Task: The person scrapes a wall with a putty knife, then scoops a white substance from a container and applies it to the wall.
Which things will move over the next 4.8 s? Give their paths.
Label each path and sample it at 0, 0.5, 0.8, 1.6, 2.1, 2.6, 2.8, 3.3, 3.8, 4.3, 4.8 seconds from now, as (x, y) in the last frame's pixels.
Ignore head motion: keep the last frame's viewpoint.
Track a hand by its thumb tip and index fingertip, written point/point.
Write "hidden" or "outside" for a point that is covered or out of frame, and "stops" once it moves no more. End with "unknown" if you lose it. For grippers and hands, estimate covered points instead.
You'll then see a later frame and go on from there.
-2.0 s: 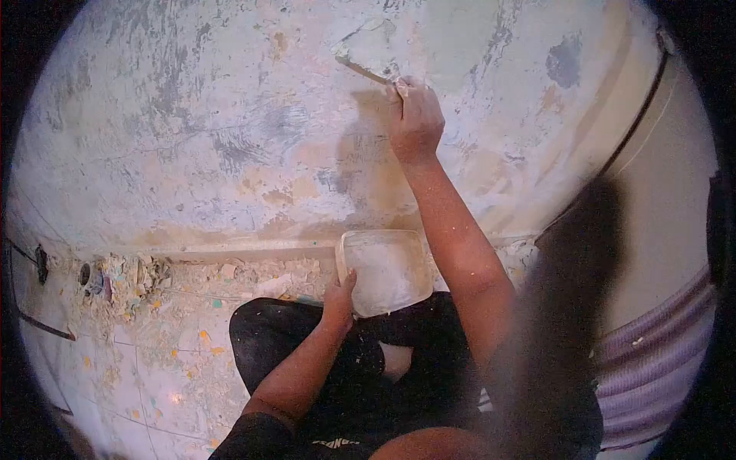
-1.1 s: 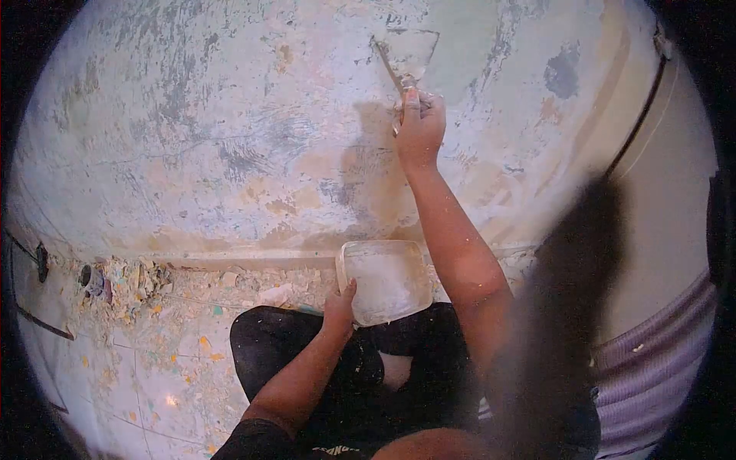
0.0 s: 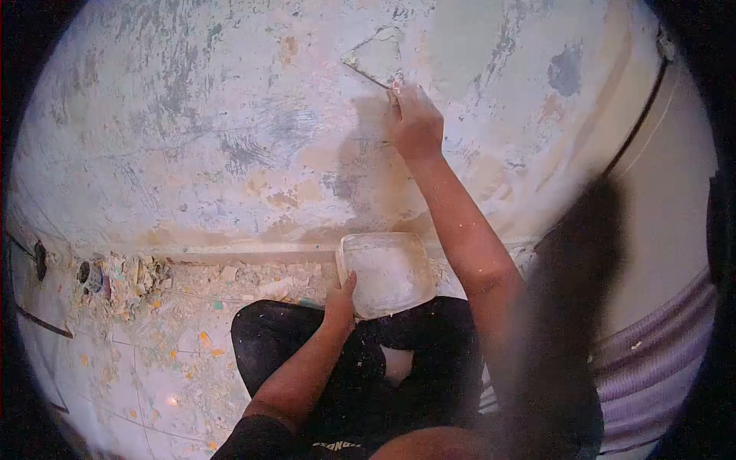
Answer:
putty knife with orange handle: (383, 67) (380, 79) (386, 64) (381, 73) (383, 46) (386, 58) (381, 68) (383, 67) (386, 71) (382, 74) (382, 78)
right hand: (392, 94)/(398, 87) (387, 108)/(391, 101) (393, 93)/(401, 78) (383, 107)/(385, 90) (379, 86)/(383, 75) (379, 100)/(390, 62) (376, 112)/(392, 70) (388, 98)/(394, 67) (391, 103)/(397, 80) (394, 103)/(396, 78) (396, 107)/(396, 83)

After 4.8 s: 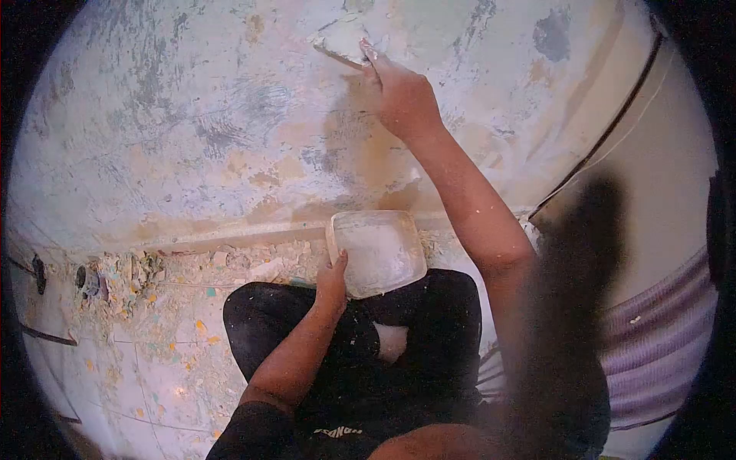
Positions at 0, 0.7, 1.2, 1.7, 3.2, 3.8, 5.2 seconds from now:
putty knife with orange handle: (352, 46) (385, 37) (394, 36) (355, 40) (398, 42) (385, 39) (389, 29)
right hand: (368, 74)/(367, 50) (385, 55)/(381, 64) (393, 54)/(399, 40) (372, 72)/(358, 39) (400, 57)/(384, 69) (390, 52)/(376, 67) (390, 54)/(393, 58)

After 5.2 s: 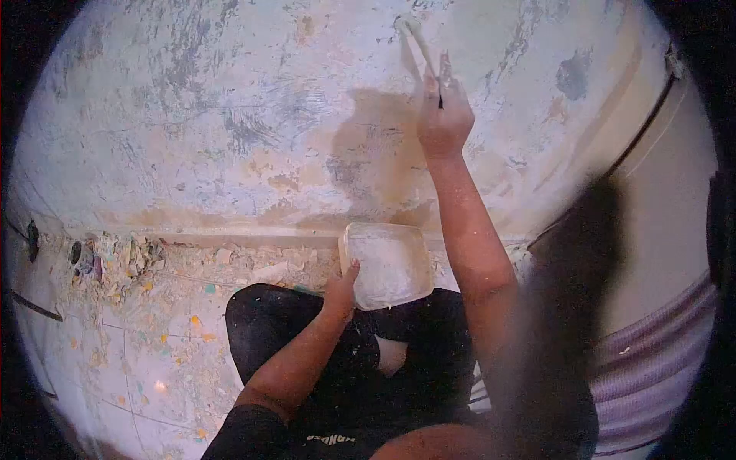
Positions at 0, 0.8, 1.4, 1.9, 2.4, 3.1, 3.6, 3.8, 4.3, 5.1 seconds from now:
putty knife with orange handle: (435, 55) (388, 49) (393, 53) (409, 68) (418, 47) (435, 49) (428, 102) (432, 217) (373, 292) (401, 294)
clear square plastic container: (386, 264) (388, 267) (388, 267) (387, 266) (386, 267) (390, 269) (387, 262) (380, 249) (368, 250) (368, 254)
left hand: (354, 260)/(355, 258) (358, 263)/(360, 258) (358, 262)/(359, 259) (356, 262)/(355, 259) (355, 265)/(355, 259) (357, 262)/(360, 259) (351, 258)/(352, 256) (339, 252)/(347, 249) (336, 247)/(339, 248) (326, 244)/(339, 247)
right hand: (433, 79)/(433, 83) (380, 82)/(400, 51) (386, 82)/(390, 83) (431, 96)/(424, 66) (458, 64)/(425, 39) (472, 72)/(447, 43) (451, 123)/(441, 106) (446, 232)/(439, 241) (390, 305)/(388, 296) (419, 306)/(415, 294)

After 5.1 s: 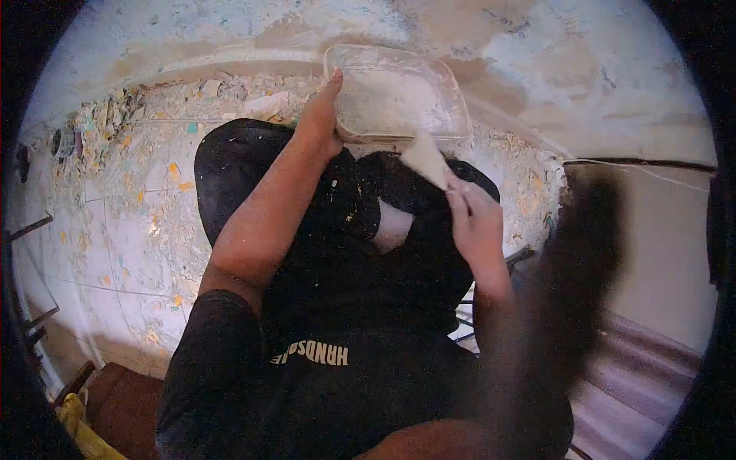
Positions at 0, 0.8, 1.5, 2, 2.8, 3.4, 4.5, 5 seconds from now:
putty knife with orange handle: (431, 164) (446, 161) (486, 164) (432, 156) (404, 158) (408, 154) (424, 162) (409, 160)
clear square plastic container: (396, 95) (402, 91) (406, 98) (412, 101) (432, 115) (429, 114) (402, 102) (424, 116)
left hand: (338, 72)/(357, 79) (341, 82)/(360, 82) (348, 85)/(365, 88) (377, 107)/(368, 91) (376, 106)/(379, 91) (386, 112)/(379, 95) (356, 91)/(362, 88) (377, 106)/(379, 96)
right hand: (450, 189)/(449, 170) (453, 173)/(442, 183) (491, 180)/(479, 187) (440, 176)/(437, 180) (421, 179)/(419, 186) (424, 169)/(420, 191) (442, 191)/(438, 183) (431, 182)/(429, 180)

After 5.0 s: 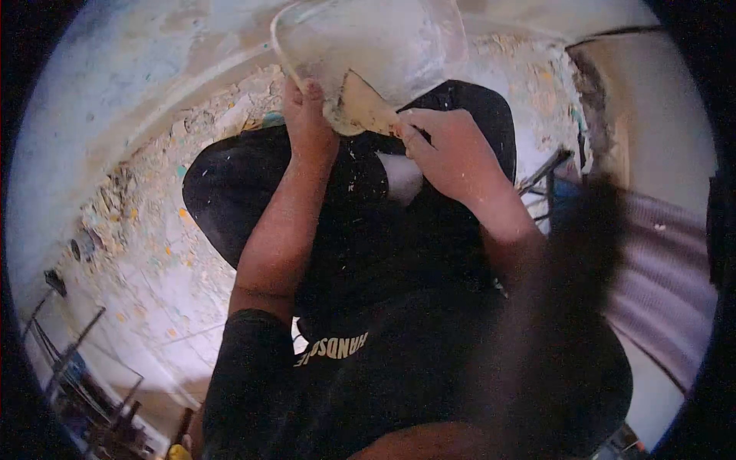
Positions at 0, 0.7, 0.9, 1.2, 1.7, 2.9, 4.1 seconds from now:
putty knife with orange handle: (370, 110) (383, 113) (394, 103) outside hidden hidden hidden
left hand: (309, 73)/(315, 58) (331, 87)/(316, 56) (311, 82)/(308, 56) (314, 74)/(318, 60) stops
right hand: (403, 124)/(405, 122) (406, 130)/(409, 148) (420, 116)/(411, 131) outside unknown

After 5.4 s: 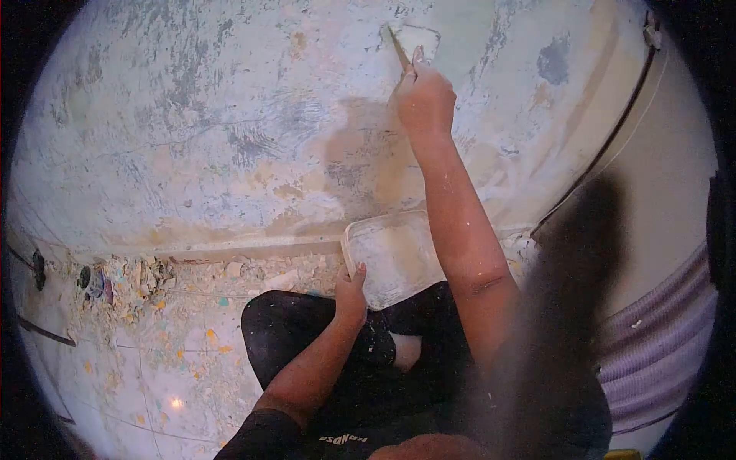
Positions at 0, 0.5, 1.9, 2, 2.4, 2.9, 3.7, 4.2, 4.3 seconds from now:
putty knife with orange handle: (416, 51) (423, 61) (426, 77) (430, 116) (452, 273) (452, 267) (432, 272) (420, 278) (420, 278)
left hand: (361, 264)/(365, 259) (361, 265)/(362, 259) (359, 263)/(363, 258) (357, 263)/(359, 258) (362, 260)/(360, 254) (372, 267)/(367, 260) stops
right hand: (410, 72)/(412, 74) (417, 90)/(417, 89) (423, 102)/(428, 83) (424, 141)/(427, 119) (445, 281)/(443, 276) (452, 275)/(444, 278) (434, 282)/(428, 289) (424, 288)/(418, 292) (424, 289)/(418, 292)

